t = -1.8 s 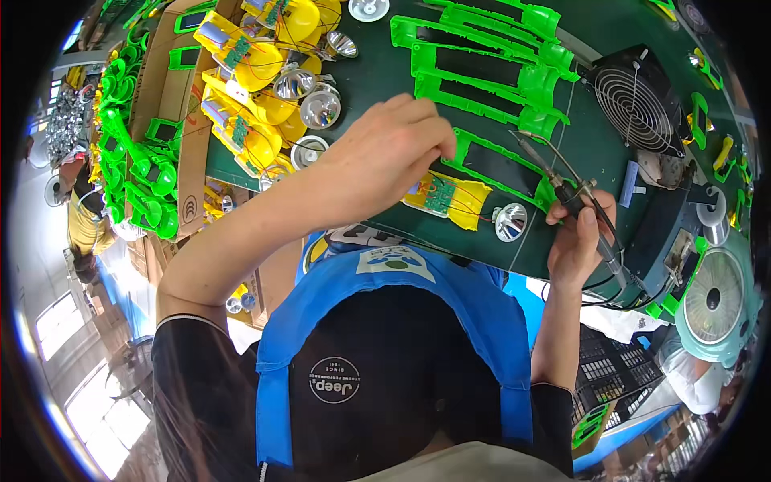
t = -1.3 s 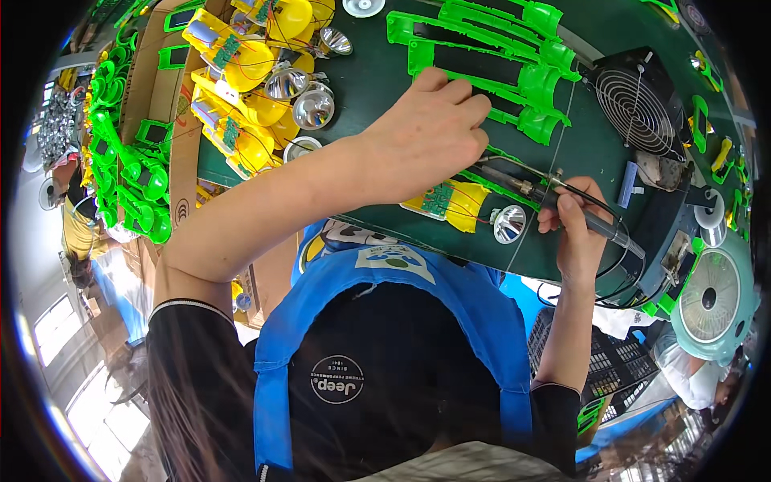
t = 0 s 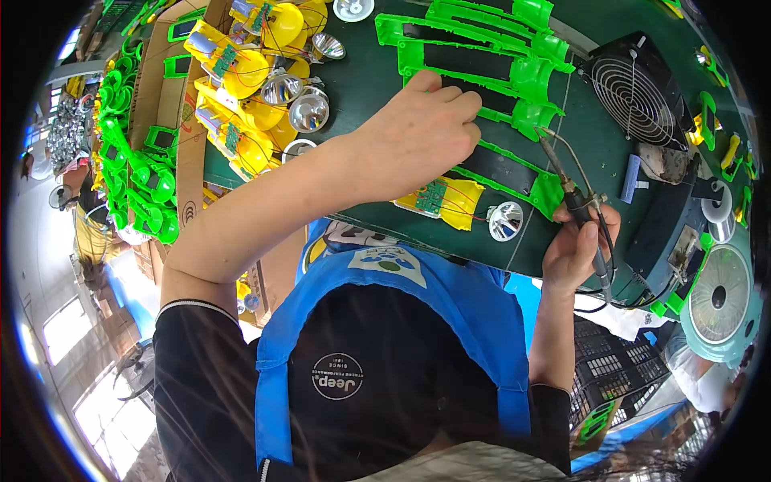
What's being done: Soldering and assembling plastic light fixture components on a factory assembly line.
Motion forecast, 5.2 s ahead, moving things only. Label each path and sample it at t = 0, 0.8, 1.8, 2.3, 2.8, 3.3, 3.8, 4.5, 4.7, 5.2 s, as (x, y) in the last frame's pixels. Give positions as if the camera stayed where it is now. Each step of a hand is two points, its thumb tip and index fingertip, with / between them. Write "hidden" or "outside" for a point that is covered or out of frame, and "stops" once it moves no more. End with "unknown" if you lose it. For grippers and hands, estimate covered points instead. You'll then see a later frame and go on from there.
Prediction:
soldering iron: (576, 205) (590, 202) (572, 190) (576, 224) (582, 235) (552, 223) (584, 216) (543, 245) stops
green cover with solar panel: (504, 169) (508, 171) (504, 181) (480, 166) stops
left hand: (444, 147)/(446, 143) (449, 188)/(452, 180) (485, 186)/(492, 180) (480, 179)/(485, 175) (476, 183)/(485, 175) (482, 180)/(485, 176) (378, 162)/(384, 147) (435, 207)/(437, 208) stops
right hand: (594, 226)/(591, 206) (608, 222)/(607, 200) (595, 217)/(585, 189) (585, 216)/(580, 209) (587, 233)/(587, 223) (540, 250)/(565, 228) (591, 244)/(599, 217) (552, 238)/(550, 231) (545, 241)/(545, 233) (555, 242)/(552, 230)

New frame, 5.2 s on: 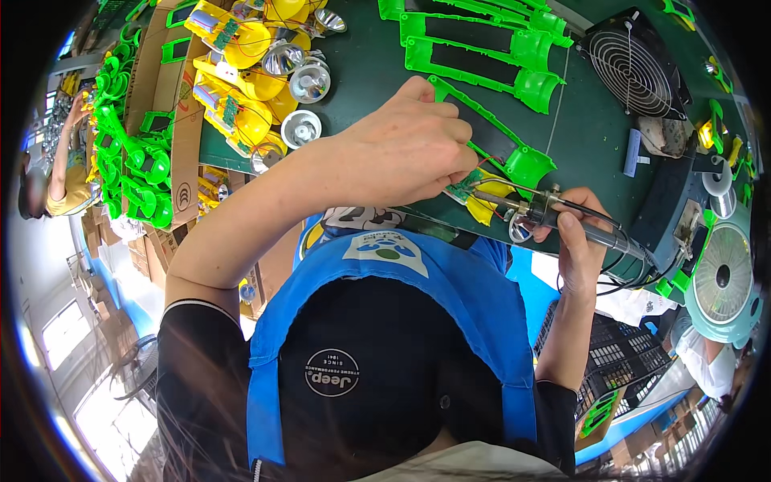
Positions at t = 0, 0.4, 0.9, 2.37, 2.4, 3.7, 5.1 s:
soldering iron: (549, 216) (547, 219) (564, 213) (598, 182) (600, 179) (629, 176) (552, 220)
green cover with solar panel: (487, 129) (487, 129) (487, 129) (464, 127) (460, 92) outside outside
yellow lamp housing with circuit board: (465, 190) (465, 190) (465, 190) (468, 164) (480, 136) outside outside
yellow lamp housing with circuit board: (228, 34) (228, 34) (228, 34) (228, 34) (228, 34) (315, 23) (489, 152)
left hand: (443, 173)/(441, 175) (443, 175)/(440, 173) (444, 174)/(440, 174) (399, 147)/(412, 111) (397, 131)/(407, 87) (242, 58)/(251, 0) (465, 153)/(469, 145)
right hand: (562, 211)/(558, 202) (550, 214)/(550, 206) (582, 220)/(575, 203) (582, 160)/(605, 144) (586, 161)/(608, 148) (624, 214)/(642, 186) (563, 216)/(564, 212)

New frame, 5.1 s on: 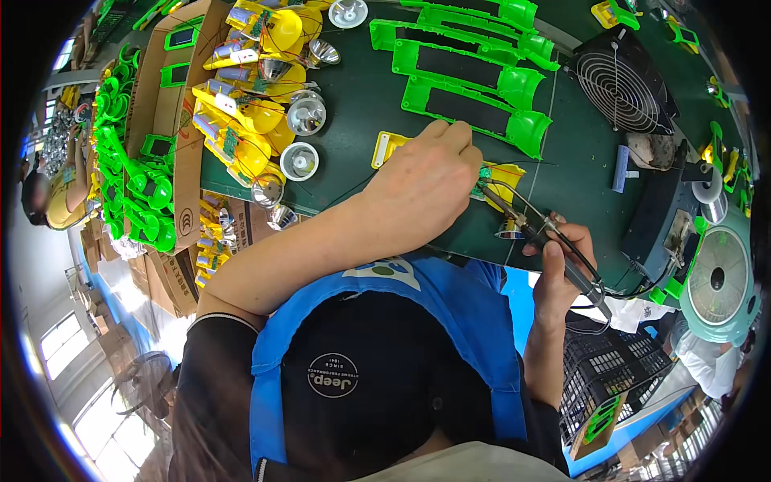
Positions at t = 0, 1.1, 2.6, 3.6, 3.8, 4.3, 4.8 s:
soldering iron: (541, 241) (565, 218) (544, 172) (535, 176) (550, 182) (566, 182) (567, 184)
green cover with solar panel: (473, 114) (473, 114) (476, 156) (473, 157) (473, 157) (482, 153) (482, 152)
yellow lamp housing with circuit board: (479, 178) (481, 182) (413, 184) stops
left hand: (455, 182)/(460, 174) (456, 182)/(459, 171) (436, 137)/(431, 134) stops
right hand: (551, 237)/(553, 232) (564, 232)/(580, 217) (556, 166)/(552, 163) (542, 169)/(544, 167) (561, 176)/(559, 171) (585, 198)/(583, 184) (587, 197)/(584, 182)

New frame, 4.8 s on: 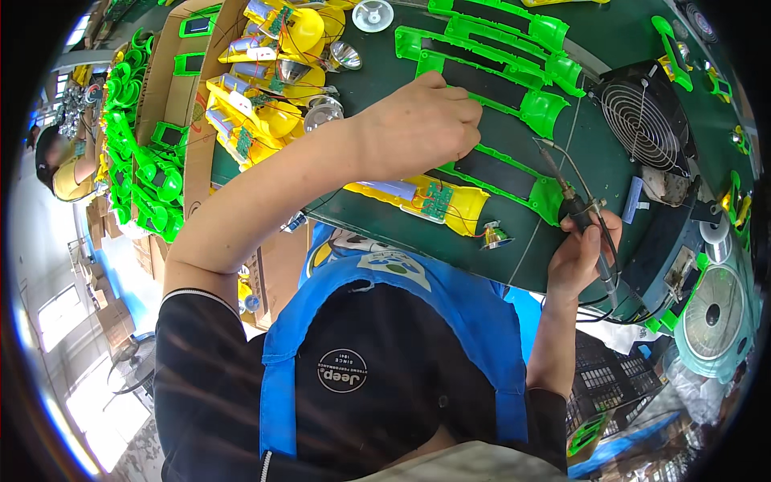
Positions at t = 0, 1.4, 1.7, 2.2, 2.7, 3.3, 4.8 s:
soldering iron: (578, 212) (601, 223) (592, 219) (589, 217) (600, 238) (586, 221) (594, 213)
green cover with solar panel: (499, 175) (531, 203) stops
left hand: (452, 151)/(449, 149) (487, 192)/(493, 189) (485, 188)/(492, 183) (489, 188)/(492, 186) (489, 187)/(492, 185) (489, 190)/(494, 186) (388, 183)/(395, 161)
right hand: (595, 228)/(594, 211) (622, 239)/(611, 218) (603, 216)/(596, 207) (590, 209)/(591, 203) (614, 241)/(611, 227) (591, 215)/(591, 206) (604, 237)/(609, 216)

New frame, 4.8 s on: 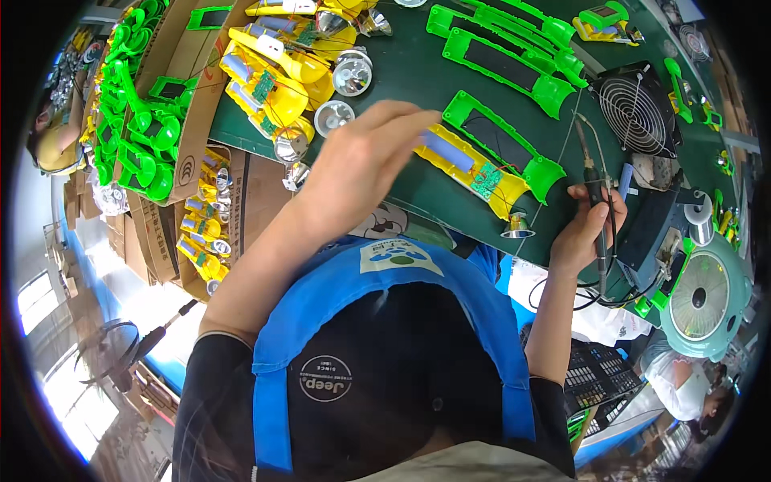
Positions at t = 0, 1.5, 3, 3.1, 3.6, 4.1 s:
soldering iron: (594, 188) (555, 216) (601, 168) (614, 184) (583, 158) (584, 159)
green cover with solar panel: (501, 142) (501, 142) (491, 163) (492, 163) outside (650, 53)
yellow lamp housing with circuit board: (472, 170) (472, 170) (490, 192) (502, 194) outside (644, 63)
green cover with solar panel: (505, 66) (505, 66) (519, 103) (537, 115) (522, 119) (535, 122)
left hand: (413, 136)/(421, 117) (461, 177)/(464, 176) (421, 176)/(445, 155) (424, 178)/(448, 155) outside outside
right hand: (605, 208)/(606, 192) (565, 211)/(560, 202) (587, 160)/(607, 147) (605, 184)/(621, 169) (571, 169)/(590, 154) (573, 168)/(592, 150)

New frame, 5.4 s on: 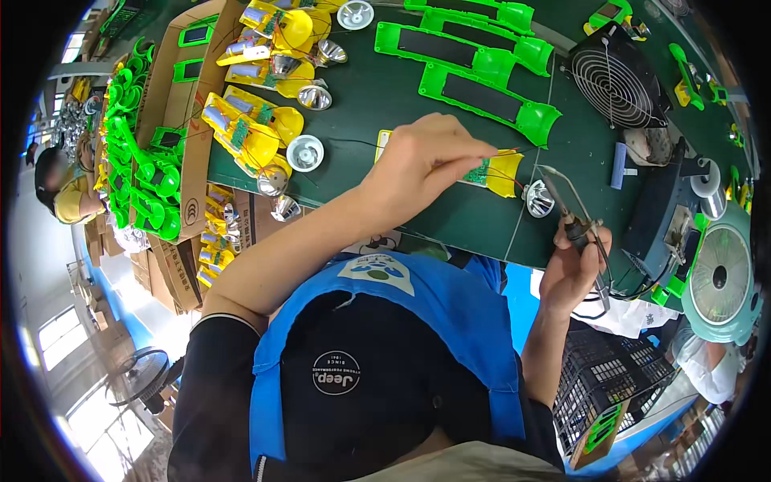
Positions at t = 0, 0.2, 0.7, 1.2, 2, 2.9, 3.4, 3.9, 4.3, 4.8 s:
soldering iron: (576, 231) (552, 225) (541, 222) (538, 225) (598, 181) (544, 171) (530, 173) (545, 177) (558, 179) (562, 177)
green cover with solar panel: (487, 102) (487, 102) (487, 102) (487, 102) (487, 102) (480, 156) (480, 160) (483, 161) (488, 158) (483, 152)
yellow lamp housing with circuit board: (475, 170) (481, 167) (481, 167) (481, 167) (451, 175) (410, 175) stops
left hand: (466, 174)/(486, 147) (463, 171)/(469, 159) (455, 170)/(456, 162) (456, 168)/(456, 160) (430, 170)/(432, 159) (439, 130)/(433, 128) (430, 132)/(433, 132) stops
right hand: (595, 248)/(588, 231) (567, 233)/(562, 223) (551, 228)/(553, 221) (541, 229)/(547, 223) (600, 201)/(614, 183) (564, 167)/(557, 162) (535, 164)/(535, 163) (560, 173)/(556, 169) (575, 190)/(574, 177) (578, 189)/(577, 176)

